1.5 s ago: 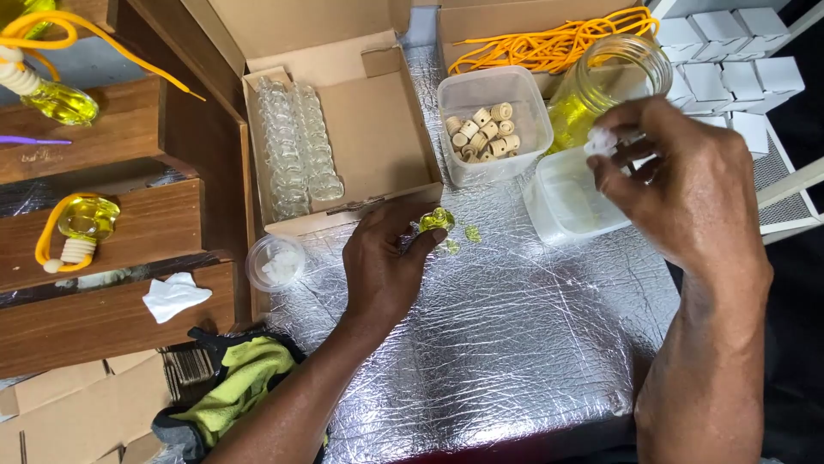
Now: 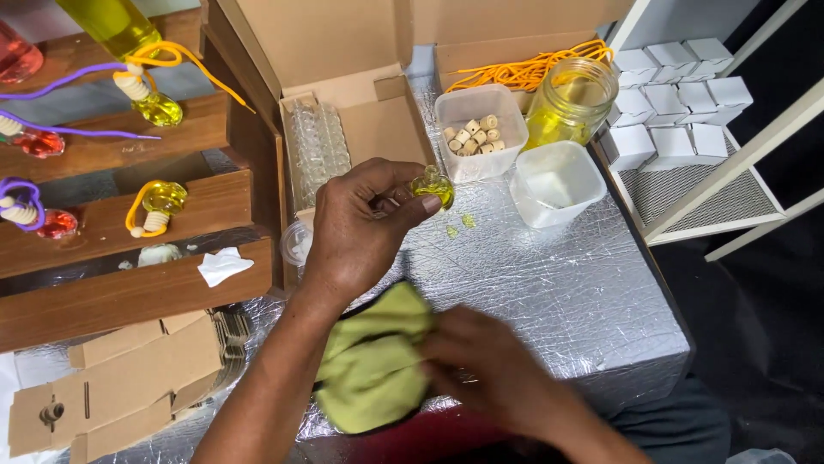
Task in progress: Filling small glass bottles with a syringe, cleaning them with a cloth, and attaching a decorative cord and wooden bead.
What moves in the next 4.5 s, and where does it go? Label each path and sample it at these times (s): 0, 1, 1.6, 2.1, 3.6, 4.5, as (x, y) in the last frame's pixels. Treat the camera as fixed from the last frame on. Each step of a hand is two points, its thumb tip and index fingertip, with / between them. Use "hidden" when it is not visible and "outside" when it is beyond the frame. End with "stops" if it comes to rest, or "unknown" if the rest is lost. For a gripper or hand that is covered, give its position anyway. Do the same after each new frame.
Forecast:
small glass bottle of yellow liquid: (433, 191) (414, 188) (412, 191) (437, 214) (450, 224) hidden
green and dark grey cloth: (373, 358) (447, 237) (420, 281) (469, 217) (397, 365) (397, 365)
left hand: (435, 200)/(428, 176) (419, 194)/(410, 174) (421, 198)/(411, 178) (442, 223)/(442, 199) (455, 227)/(449, 213) (450, 226)/(444, 215)
right hand: (417, 369)/(418, 364) (449, 249)/(442, 214) (434, 298)/(422, 272) (477, 203)/(462, 205) (296, 232)/(316, 249) (329, 205)/(327, 201)

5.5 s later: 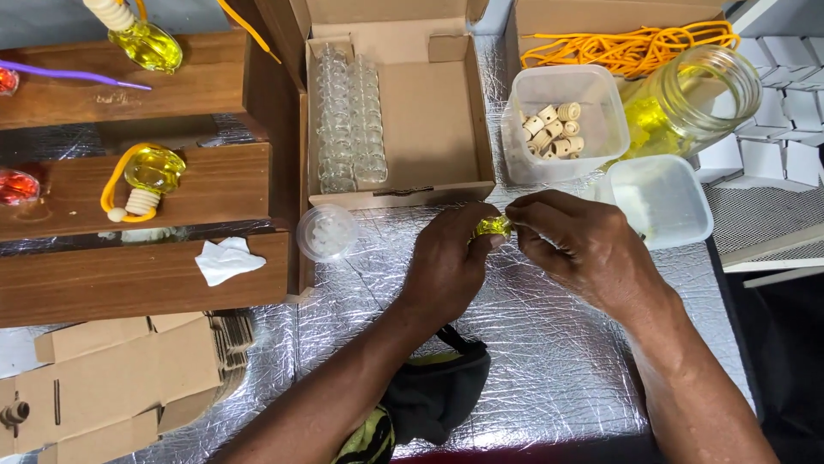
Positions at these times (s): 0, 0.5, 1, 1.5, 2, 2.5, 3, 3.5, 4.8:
small glass bottle of yellow liquid: (492, 228) (479, 216) (482, 230) (483, 216) (488, 213) hidden hidden hidden hidden
green and dark grey cloth: (427, 397) (427, 397) (427, 397) (427, 397) (465, 397) (533, 248) (538, 237) (575, 253) (527, 248)
small white plastic stopper: (510, 226) (485, 205) (487, 201) (488, 196) (490, 192) hidden hidden hidden hidden
left hand: (497, 232)/(499, 212) (481, 221)/(480, 204) (482, 224)/(487, 214) (481, 218)/(486, 191) (486, 215)/(495, 195) (506, 232)/(515, 208) (512, 264)/(532, 243) (560, 302)/(544, 286) (542, 277)/(531, 213)
right hand: (522, 225)/(509, 228) (493, 239)/(490, 202) (478, 252)/(497, 215) (496, 261)/(518, 212) (504, 411)/(497, 370) (558, 244)/(535, 205) (539, 227)/(555, 217) (662, 195)/(633, 183) (568, 266)/(552, 260)

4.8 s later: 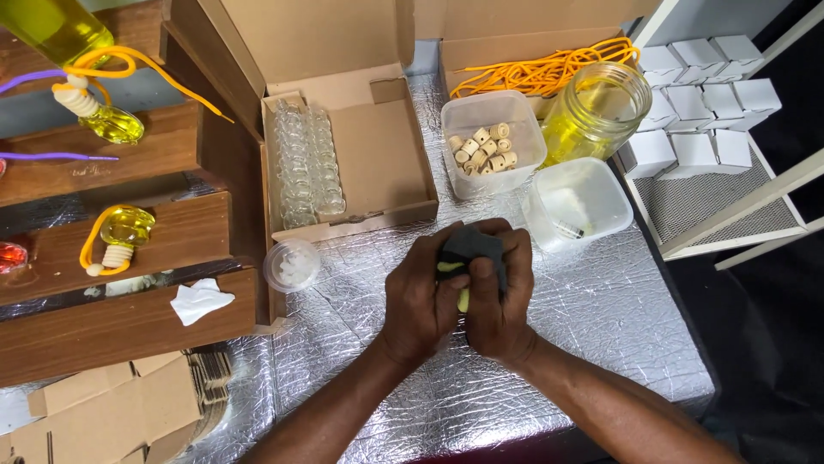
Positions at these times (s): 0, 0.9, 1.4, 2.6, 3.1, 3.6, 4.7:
small glass bottle of yellow liquid: hidden hidden hidden (435, 229) (432, 233) (428, 237) (406, 227)
green and dark grey cloth: (469, 255) (453, 246) (464, 239) (463, 219) (475, 218) (495, 224) (443, 260)
small white plastic stopper: hidden hidden hidden hidden hidden (412, 220) (398, 206)
left hand: (464, 276)/(457, 224) (446, 241)/(445, 224) (473, 262)/(452, 205) (437, 248)/(420, 185) (444, 247)/(439, 219) (416, 226)/(430, 204) (389, 217)/(412, 181)
right hand: (484, 264)/(478, 261) (460, 247)/(456, 247) (481, 227)/(459, 242) (442, 249)/(451, 199) (455, 242)/(472, 205) (497, 204)/(511, 187) (456, 261)/(457, 225)

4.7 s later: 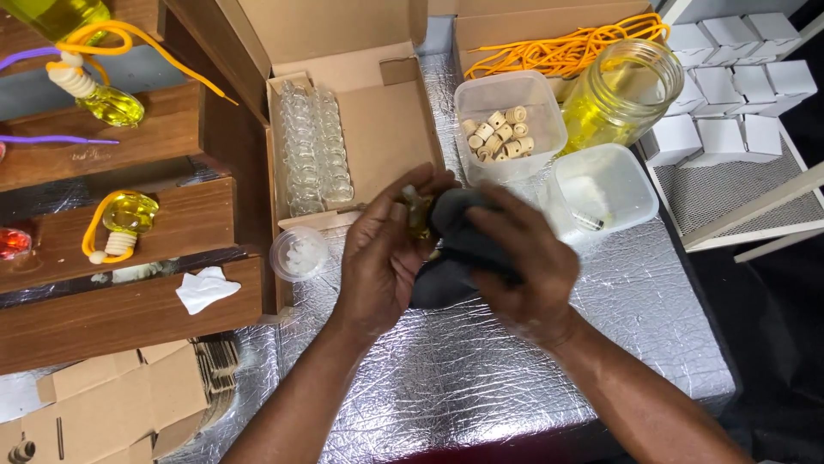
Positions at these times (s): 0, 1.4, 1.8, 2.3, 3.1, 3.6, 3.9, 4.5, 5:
small glass bottle of yellow liquid: (418, 215) (434, 241) (438, 236) (440, 226) (426, 216) (418, 216) (440, 229) (424, 219) (432, 222)
green and dark grey cloth: (457, 251) (462, 280) (461, 264) (471, 245) (461, 259) (457, 255) (467, 248) (454, 254) (468, 245)
small white plastic stopper: (409, 193) (428, 215) (437, 205) (441, 202) (423, 197) (411, 193) (437, 204) (419, 196) (427, 201)
left hand: (401, 205)/(424, 167) (413, 219)/(449, 198) (427, 221)/(432, 196) (441, 224)/(449, 197) (420, 214)/(426, 184) (397, 205)/(405, 184) (441, 223)/(448, 191) (412, 216)/(428, 186) (428, 222)/(443, 185)
right hand: (471, 253)/(473, 214) (457, 260)/(456, 240) (450, 266)/(452, 231) (460, 276)/(468, 225) (467, 255)/(471, 227) (462, 262)/(470, 229) (457, 254)/(462, 227) (434, 273)/(443, 242) (454, 262)/(457, 237)

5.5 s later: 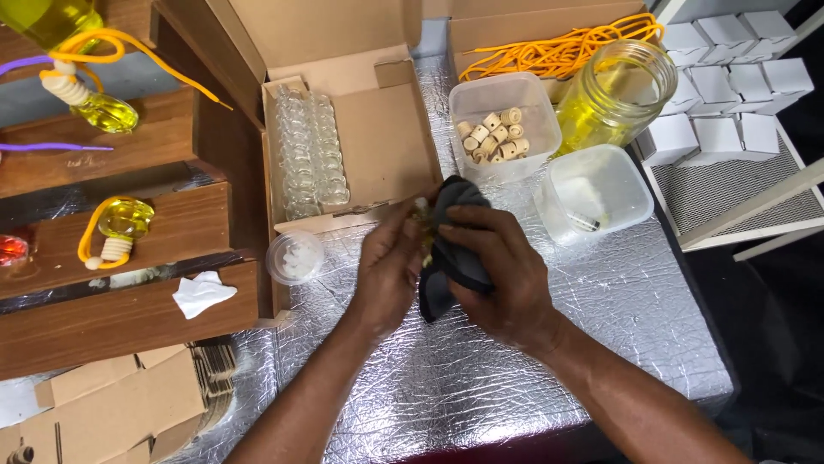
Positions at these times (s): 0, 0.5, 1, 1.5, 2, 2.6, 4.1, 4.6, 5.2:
small glass bottle of yellow liquid: (425, 226) (367, 204) (352, 207) (353, 239) (332, 254) (457, 241) (442, 235) (437, 227) (431, 232)
green and dark grey cloth: (453, 251) (429, 352) (466, 276) (350, 436) (334, 407) (302, 381) stops
small white plastic stopper: (421, 202) (344, 183) (337, 185) (344, 201) (317, 227) (459, 234) (455, 226) hidden hidden
wooden bead cap: hidden hidden hidden hidden hidden hidden (498, 90) (482, 149) (471, 185)
left hand: (415, 220)/(429, 186) (355, 213)/(378, 161) (342, 219)/(374, 162) (321, 235)/(390, 211) (315, 273)/(353, 226) (463, 249)/(471, 227) (451, 243)/(456, 218) (433, 235)/(441, 214) (439, 231)/(431, 196)
right hand: (451, 255)/(445, 231) (418, 331)/(397, 299) (435, 306)/(464, 236) outside/(345, 463) (316, 415)/(302, 380) (526, 296)/(497, 277) (504, 108)/(501, 84) (492, 169)/(472, 142) (477, 196)/(454, 173)

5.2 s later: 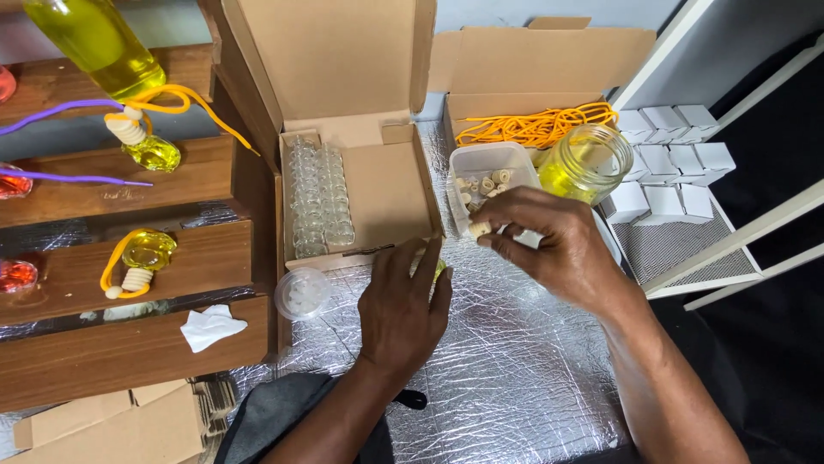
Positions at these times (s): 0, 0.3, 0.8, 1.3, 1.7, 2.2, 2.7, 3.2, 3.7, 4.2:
wooden bead cap: (480, 229) (453, 272) (434, 254) (438, 262) (446, 266) (439, 262) (434, 261) (440, 268) stops
orange cord: hidden hidden hidden hidden (489, 80) (528, 161) (612, 336) (534, 355) stops
left hand: (445, 269)/(439, 237) (448, 276)/(444, 237) (431, 260)/(437, 238) (432, 262)/(446, 251) (445, 270)/(453, 253) (437, 262)/(446, 243) (430, 266)/(441, 245) (446, 274)/(444, 253) (456, 281)/(449, 259) (458, 281)/(448, 258)
right hand: (484, 239)/(467, 218) (463, 276)/(443, 246) (522, 125)/(507, 121) (495, 140)/(481, 139) (513, 72)/(499, 77) outside (730, 169)/(709, 184) (475, 272)/(471, 271) (464, 281)/(464, 279) (466, 275)/(466, 277)

